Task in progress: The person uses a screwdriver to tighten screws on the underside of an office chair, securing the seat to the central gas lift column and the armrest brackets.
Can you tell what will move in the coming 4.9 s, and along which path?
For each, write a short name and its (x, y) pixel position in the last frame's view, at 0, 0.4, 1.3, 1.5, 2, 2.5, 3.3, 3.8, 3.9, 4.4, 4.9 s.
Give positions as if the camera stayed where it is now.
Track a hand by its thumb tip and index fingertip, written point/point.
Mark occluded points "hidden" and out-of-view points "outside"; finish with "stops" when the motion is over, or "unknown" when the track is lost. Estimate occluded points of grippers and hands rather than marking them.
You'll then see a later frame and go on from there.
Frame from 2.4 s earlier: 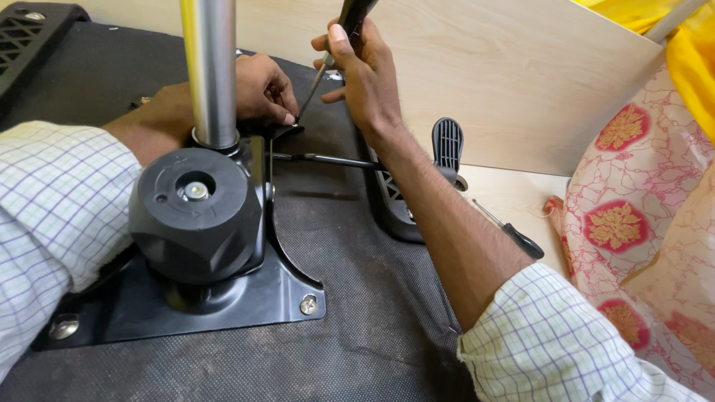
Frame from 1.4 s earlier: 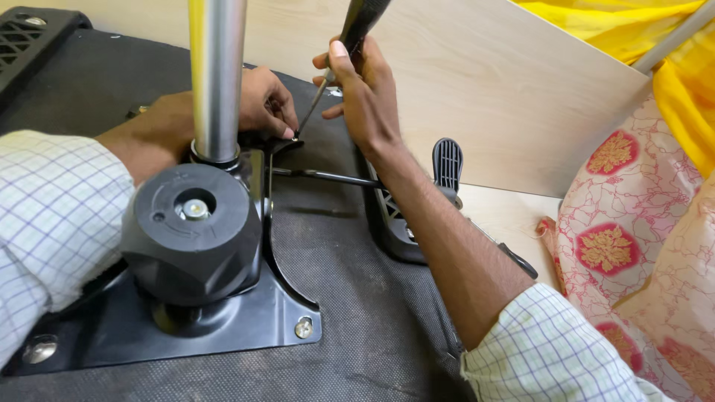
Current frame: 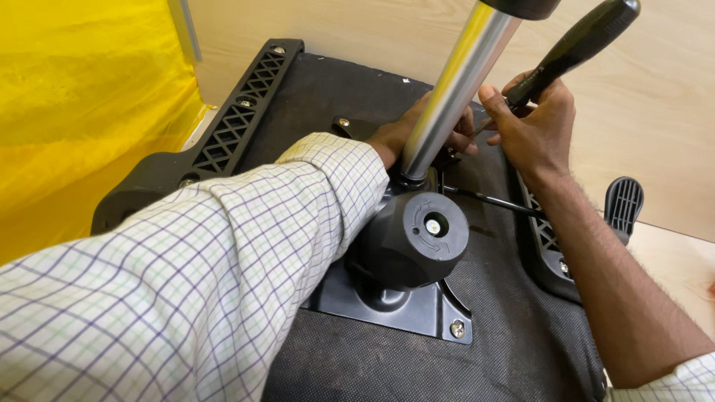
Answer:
large black-handled screwdriver: (541, 78) (562, 84) (551, 72) (547, 64) (551, 63) (559, 73) (579, 64) (567, 60) (572, 62) (596, 77) (572, 62)
left hand: (474, 154)/(465, 137) (470, 158)/(464, 139) (482, 151)/(476, 129) (478, 149)/(473, 129) (478, 147)/(477, 133) (487, 140)/(483, 137) (638, 256)/(638, 240) (510, 167)/(496, 139) (500, 163)/(482, 139) (487, 156)/(476, 144) (487, 165)/(479, 152)
right hand: (486, 90)/(508, 95) (547, 98)/(613, 44) (510, 83)/(557, 69) (517, 75)/(539, 62) (522, 79)/(559, 60) (507, 76)/(557, 69) (556, 66)/(565, 64) (534, 80)/(554, 81) (529, 78)/(566, 75) (530, 81)/outside (533, 78)/(665, 34)

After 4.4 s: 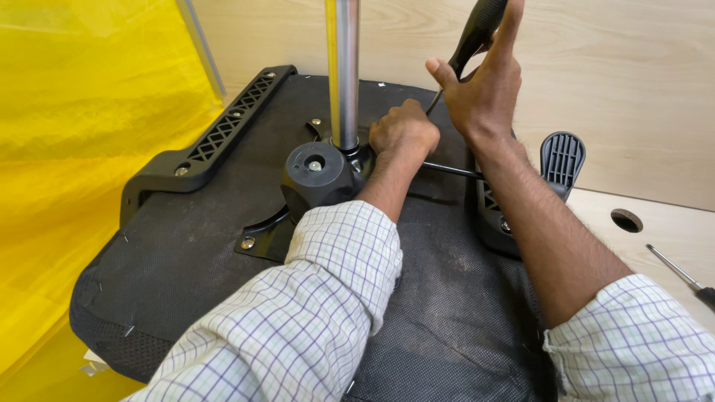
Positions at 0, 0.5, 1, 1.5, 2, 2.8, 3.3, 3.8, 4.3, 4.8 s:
large black-handled screwdriver: (465, 50) (458, 43) (472, 42) (470, 47) (464, 36) (454, 33) (471, 32) (497, 32) (517, 114) (468, 179)
left hand: (422, 134)/(417, 127) (423, 142)/(419, 133) (422, 134)/(417, 127) (423, 137)/(420, 135) (422, 125)/(416, 122) (417, 116)/(413, 117) (419, 121)/(413, 117) (420, 99)/(427, 81) (392, 263)/(397, 230) (390, 272)/(392, 265)
right hand: (432, 64)/outside (440, 62)/(513, 5) (453, 49)/(460, 55) (434, 60)/(469, 52) (452, 52)/(462, 38) (442, 46)/(447, 38) (453, 43)/(469, 33) (474, 38)/(518, 17) (535, 93)/(528, 90) (444, 184)/(498, 145)

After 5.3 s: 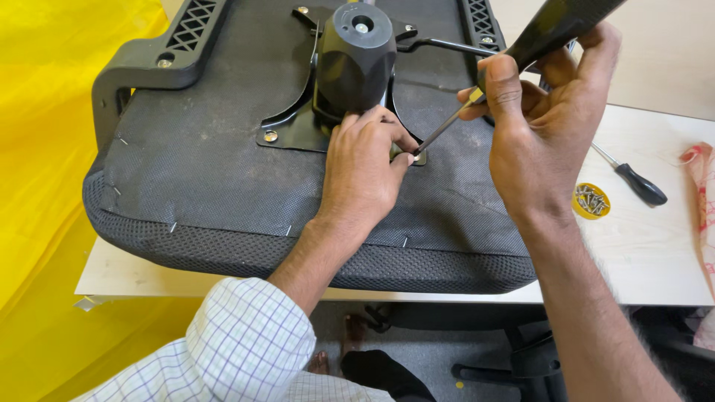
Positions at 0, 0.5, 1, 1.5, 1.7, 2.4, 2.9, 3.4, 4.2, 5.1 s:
large black-handled screwdriver: (520, 54) (497, 40) (525, 41) (656, 32) (619, 14) outside outside outside (653, 1) (648, 0)
left hand: (412, 162)/(411, 154) (421, 170)/(414, 158) (420, 170)/(414, 157) (515, 156)/(493, 111) (515, 127)/(507, 88) (506, 104)/(514, 94) (508, 105)/(509, 96) (506, 116)/(506, 109) (503, 114)/(509, 102) (500, 112)/(510, 105)
right hand: (497, 58)/(556, 25) (460, 67)/outside (491, 44)/(546, 2) outside outside (612, 5)/outside (627, 6)/outside (641, 22)/outside (625, 28)/outside (614, 23)/outside

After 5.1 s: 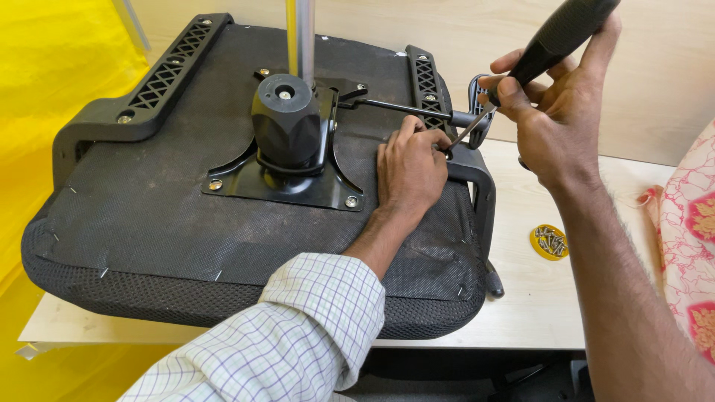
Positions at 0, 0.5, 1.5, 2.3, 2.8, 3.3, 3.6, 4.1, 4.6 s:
large black-handled screwdriver: (528, 67) (505, 65) (491, 49) (509, 53) (509, 55) (512, 57) (517, 61) (509, 68) (499, 66)
left hand: (436, 154)/(446, 148) (444, 157)/(446, 147) (466, 141)/(458, 133) (470, 144)/(461, 139) (471, 143)/(458, 142) (468, 139)/(463, 136) (470, 147)/(460, 142) (468, 142)/(464, 136) (471, 147)/(459, 145)
right hand: (511, 83)/(585, 18) (473, 74)/(519, 36) (467, 73)/(495, 53) (473, 80)/(499, 60) (488, 83)/(499, 30) (479, 82)/(506, 40) (485, 76)/(509, 56) (482, 100)/(496, 61) (472, 104)/(496, 74)

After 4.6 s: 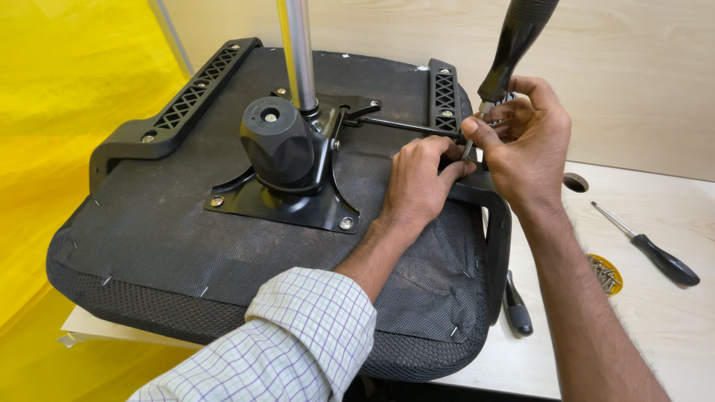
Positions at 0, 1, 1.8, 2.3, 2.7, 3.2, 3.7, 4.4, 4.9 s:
large black-handled screwdriver: (497, 78) (516, 87) (486, 79) (484, 78) (493, 80) (481, 75) (502, 81) (494, 90) (492, 83)
left hand: (472, 166)/(460, 163) (446, 155)/(461, 149) (455, 165)/(453, 152) (452, 163)/(459, 156) (452, 163)/(454, 151) (459, 165)/(462, 157) (459, 169)/(459, 154) (453, 160)/(456, 145) (457, 158)/(458, 153)
right hand: (469, 120)/(494, 87) (471, 141)/(478, 124) (455, 138)/(469, 129) (461, 140)/(470, 137) (460, 138)/(469, 140) (468, 135)/(469, 131) (467, 134)/(471, 130) (452, 135)/(469, 141) (469, 133)/(470, 127)

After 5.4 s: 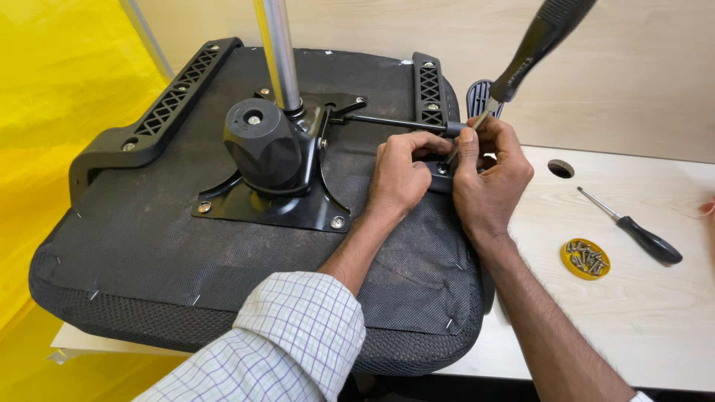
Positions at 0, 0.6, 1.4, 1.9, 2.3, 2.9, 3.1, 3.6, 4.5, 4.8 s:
large black-handled screwdriver: (508, 83) (489, 82) (455, 78) (473, 71) (468, 69) (471, 74) (469, 73) (482, 71) (464, 46) (473, 48)
left hand: (418, 163)/(447, 139) (432, 156)/(445, 143) (463, 120)/(447, 124) (461, 118)/(464, 118) (473, 122)/(460, 112) (463, 122)/(463, 115) (458, 119)/(464, 114) (457, 133)/(468, 126) (440, 163)/(447, 147) (442, 163)/(446, 147)
right hand: (466, 129)/(470, 124) (447, 130)/(461, 131) (450, 134)/(455, 127) (448, 137)/(463, 129) (449, 139)/(473, 125) (443, 141)/(462, 137) (449, 145)/(465, 142) (481, 17)/outside outside (481, 8)/outside

